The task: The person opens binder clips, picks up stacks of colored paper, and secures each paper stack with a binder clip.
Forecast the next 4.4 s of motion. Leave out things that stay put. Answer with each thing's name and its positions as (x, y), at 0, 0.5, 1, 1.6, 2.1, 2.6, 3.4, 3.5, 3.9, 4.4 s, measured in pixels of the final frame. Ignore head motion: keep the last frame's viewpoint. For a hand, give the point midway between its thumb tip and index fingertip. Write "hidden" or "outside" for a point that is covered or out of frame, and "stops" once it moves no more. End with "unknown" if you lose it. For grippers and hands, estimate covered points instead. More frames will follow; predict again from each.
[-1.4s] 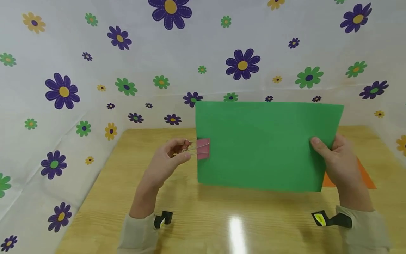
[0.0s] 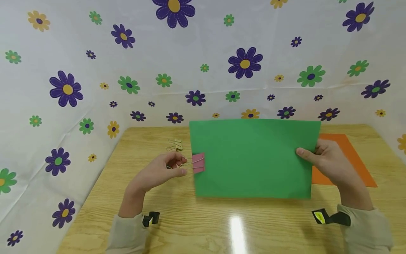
green paper stack: (254, 159) (251, 171) (252, 181) (252, 186) (250, 194) (246, 203) (247, 208) stops
pink binder clip: (199, 163) (199, 174) (202, 181) (202, 185) (200, 192) (198, 198) (199, 200) stops
left hand: (181, 163) (182, 174) (184, 180) (185, 186) (181, 193) (177, 193) (180, 197) stops
right hand: (284, 146) (281, 159) (282, 168) (280, 176) (281, 185) (283, 190) (281, 196) stops

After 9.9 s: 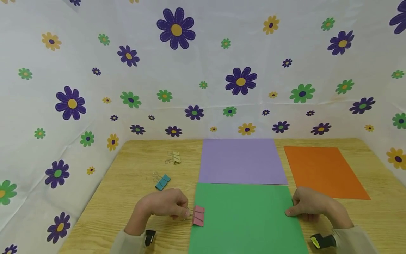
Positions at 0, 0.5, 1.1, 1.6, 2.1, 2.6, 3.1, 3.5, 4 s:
right hand: (280, 210) (280, 210) (280, 210) (272, 195) (260, 165) (253, 159) (253, 156) (252, 156) (246, 155)

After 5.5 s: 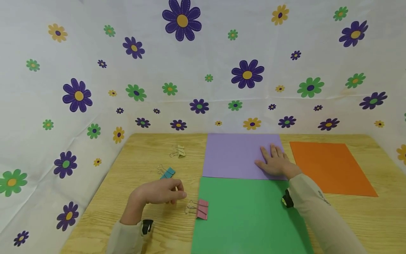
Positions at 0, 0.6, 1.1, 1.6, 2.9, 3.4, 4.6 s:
blue binder clip: (168, 174) (168, 174) (168, 174) (168, 174) (173, 175) (173, 176) (176, 161)
left hand: (180, 191) (179, 190) (172, 181) (162, 158) (164, 165) (164, 171) (165, 161)

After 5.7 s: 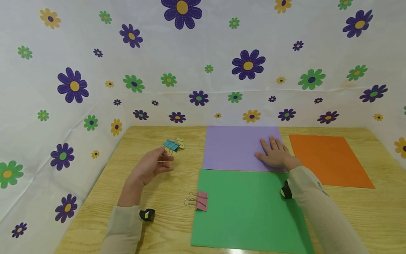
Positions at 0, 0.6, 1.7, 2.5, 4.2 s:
right hand: (250, 145) (250, 145) (250, 146) (259, 146) unknown

